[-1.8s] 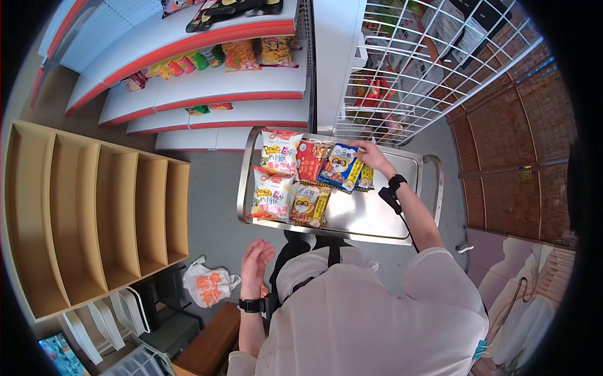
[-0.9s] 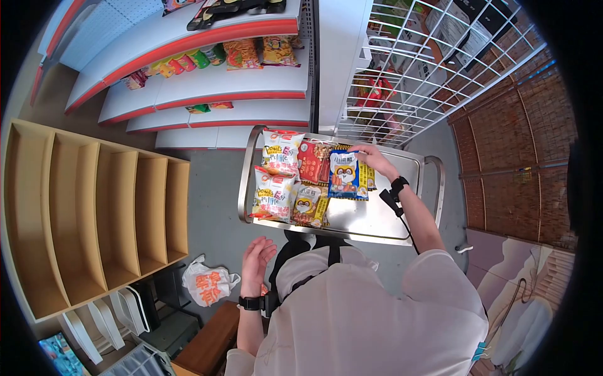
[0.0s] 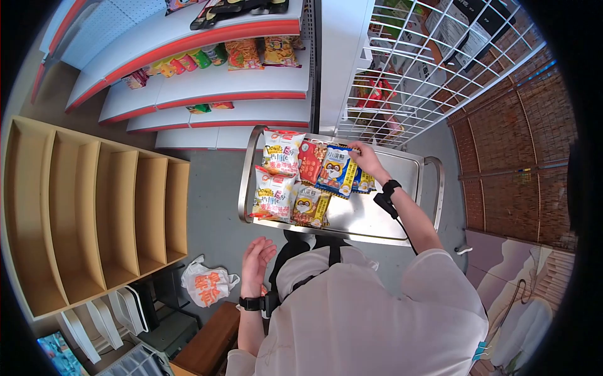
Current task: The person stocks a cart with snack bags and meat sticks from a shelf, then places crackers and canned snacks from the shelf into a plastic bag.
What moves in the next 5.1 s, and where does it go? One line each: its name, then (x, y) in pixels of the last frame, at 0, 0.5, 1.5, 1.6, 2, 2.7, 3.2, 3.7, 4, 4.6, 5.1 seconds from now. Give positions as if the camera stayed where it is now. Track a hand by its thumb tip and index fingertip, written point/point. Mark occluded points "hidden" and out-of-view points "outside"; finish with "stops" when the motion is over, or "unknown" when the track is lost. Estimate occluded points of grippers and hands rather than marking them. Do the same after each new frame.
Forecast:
dark red snack bag: (179, 5) (179, 5) (179, 5) (179, 5) (179, 5) (179, 5) outside outside outside (120, 76) (123, 69)
dark red snack bag: hidden hidden hidden outside outside outside hidden hidden hidden (114, 64) (121, 62)
left hand: (260, 241)/(263, 238) (261, 244)/(264, 239) (266, 238)/(266, 234) (259, 232)/(259, 228) (197, 215)/(199, 212) (120, 157)/(121, 153) (131, 122)/(133, 117) (124, 98)/(124, 93) (117, 93)/(116, 88) (108, 67)/(91, 58) (107, 70)/(102, 60)
right hand: (350, 154)/(349, 147) (346, 153)/(349, 145) (327, 158)/(326, 153) (310, 165)/(308, 158) (207, 160)/(210, 154) (120, 49)/(128, 33) outside outside outside (100, 56)/(91, 54) (96, 48)/(90, 36)

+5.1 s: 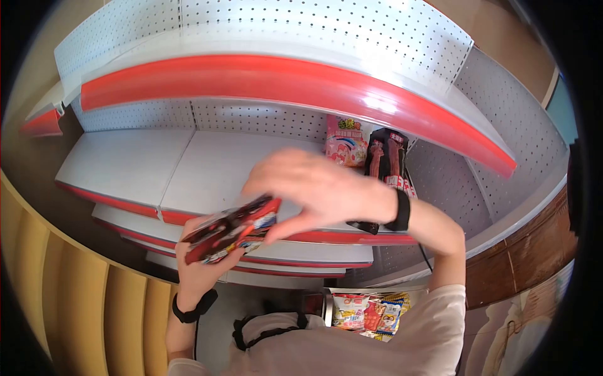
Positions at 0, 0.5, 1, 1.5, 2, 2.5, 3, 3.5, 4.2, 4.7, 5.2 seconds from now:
dark red snack bag: (236, 239) (205, 282) (209, 291) (246, 307) (251, 340) outside outside outside outside outside outside
dark red snack bag: (229, 224) (200, 261) (200, 273) (236, 298) (239, 328) outside hidden hidden hidden hidden hidden
pink snack bag: (347, 142) (347, 146) (344, 141) (281, 202) (215, 318) outside outside (339, 375) (380, 371) (385, 375) (403, 372)
pink snack bag: hidden hidden hidden hidden (135, 369) outside outside outside (422, 354) (411, 351) (441, 367)
left hand: (241, 253)/(218, 220) (219, 292)/(199, 272) (222, 301)/(202, 282) (248, 317)/(226, 293) (224, 342)/(221, 325) outside outside outside outside outside outside
right hand: (274, 230)/(255, 189) (367, 125)/(369, 110) (358, 123)/(360, 112) (304, 175)/(301, 161) (225, 320)/(212, 316) outside/(194, 363) outside outside (403, 352)/(401, 347) (392, 350)/(396, 342) (407, 363)/(400, 359)

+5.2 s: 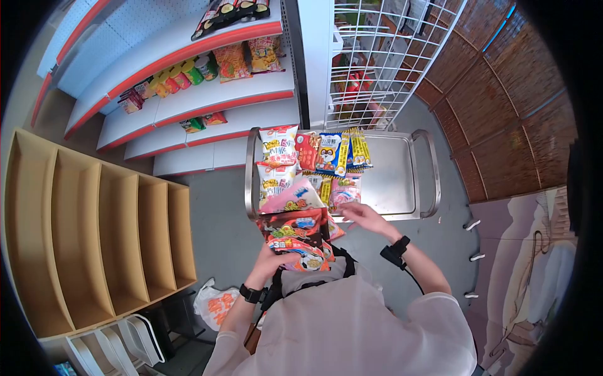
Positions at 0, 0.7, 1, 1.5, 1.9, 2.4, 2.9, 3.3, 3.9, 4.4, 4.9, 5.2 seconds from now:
dark red snack bag: (298, 242) (282, 230) (276, 233) (274, 235) (282, 230) (297, 221) (297, 221) (295, 218) (276, 228) (269, 232) (274, 229) (274, 229)
dark red snack bag: hidden hidden hidden hidden (288, 212) (310, 207) (317, 213) (337, 211) (359, 202) (353, 195) stops
pink snack bag: (298, 199) (357, 210) (357, 198) (349, 193) (348, 193) (343, 198) (343, 198) (343, 198) (343, 198) (343, 198) (343, 198) hidden
left hand: (298, 256)/(294, 234) (283, 246)/(279, 229) (276, 247)/(271, 232) (276, 250)/(272, 235) (283, 242)/(281, 228) (296, 230)/(295, 219) (297, 227)/(298, 218) (296, 228)/(295, 219) (278, 235)/(276, 227) (271, 239)/(269, 232) (275, 236)/(273, 228) (274, 235)/(273, 228)
right hand: (346, 212)/(342, 208) (364, 217)/(362, 217) (362, 203)/(360, 204) (354, 199)/(355, 198) (359, 204)/(368, 199) (335, 224)/(326, 218) (332, 226)/(325, 222) (343, 224)/(339, 215) (362, 208)/(362, 207) (356, 201)/(360, 199) (356, 200)/(370, 195) (354, 199)/(367, 194)

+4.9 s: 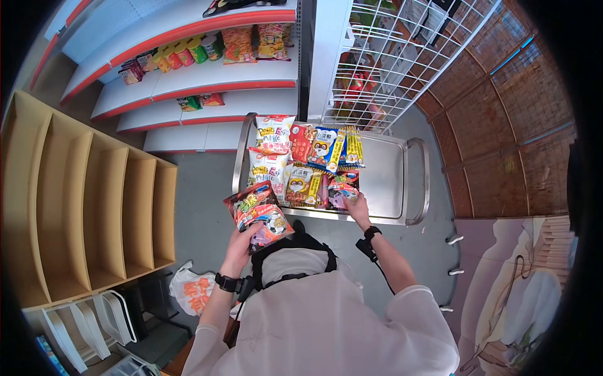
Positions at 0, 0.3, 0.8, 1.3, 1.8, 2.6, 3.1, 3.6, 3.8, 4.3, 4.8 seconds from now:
dark red snack bag: (259, 216) (259, 216) (265, 215) (289, 209) (335, 208) (343, 190) stops
left hand: (259, 223)/(259, 216) (259, 222)/(258, 215) (260, 219)/(263, 214) (280, 212)/(284, 210) (271, 218)/(278, 218) (246, 228)/(253, 226) (248, 225)/(256, 224) (248, 222)/(255, 222) (247, 220)/(254, 220) (246, 209)/(252, 209) (209, 200)/(217, 200)
right hand: (344, 198)/(358, 194) (342, 196)/(356, 194) (345, 198)/(361, 192) (318, 213)/(314, 208) (345, 213)/(342, 211) (349, 194)/(355, 193) (349, 195)/(359, 187) (353, 193)/(361, 189) (353, 194)/(357, 192) (361, 179)/(366, 178) outside

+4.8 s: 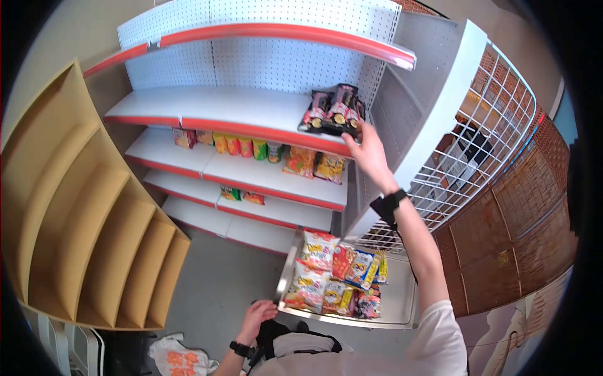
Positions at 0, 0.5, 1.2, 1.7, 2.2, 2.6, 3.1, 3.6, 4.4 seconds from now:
black meat stick pack: (340, 106) (340, 104) (333, 98) (236, 212) (223, 247) (198, 265) (206, 259) (219, 244) (188, 276)
black meat stick pack: (316, 111) (316, 111) (316, 111) (316, 111) (316, 111) (314, 106) (265, 106) (230, 233) (194, 264)
left hand: (267, 302)/(272, 302) (202, 287)/(207, 287) (205, 268)/(209, 270) (238, 229)/(248, 225) (232, 249)/(235, 249) (208, 266)/(212, 267) (213, 260)/(224, 258) (221, 245)/(234, 240) (186, 272)/(193, 267)
right hand: (346, 137)/(358, 126) (331, 110)/(345, 112) (325, 110)/(339, 107) (258, 241)/(256, 208) (296, 125)/(307, 118) (299, 118)/(316, 111) (279, 129)/(283, 104) (248, 257)/(239, 228) (342, 121)/(360, 115)

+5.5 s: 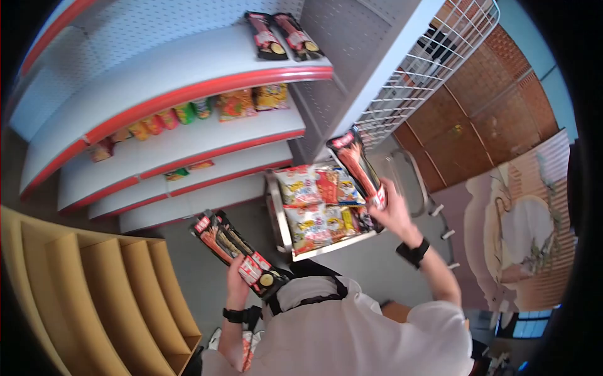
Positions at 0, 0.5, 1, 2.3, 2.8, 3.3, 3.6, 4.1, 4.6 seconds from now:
black meat stick pack: (235, 257) (271, 245) (333, 276) (396, 225) (393, 215) (379, 229) (367, 250) (361, 266) (364, 260)
black meat stick pack: (240, 242) (282, 233) (345, 264) hidden (409, 214) (406, 175) (393, 180) (381, 181) (382, 181)
black meat stick pack: (361, 173) (405, 220) (380, 181) (375, 182) stops
left hand: (239, 256)/(244, 253) (276, 243)/(277, 241) (334, 274)/(333, 268) (407, 232)/(400, 227) (401, 215)/(398, 210) (384, 229)/(380, 230) (364, 247)/(367, 249) (358, 266)/(358, 263) (364, 262)/(359, 259)
right hand: (370, 205)/(379, 185) (402, 228)/(405, 229) (379, 188)/(383, 186) (401, 182)/(397, 179) (400, 221)/(388, 214) (402, 180)/(400, 175) (388, 180)/(387, 179) (377, 182)/(378, 181) (378, 182)/(380, 180)

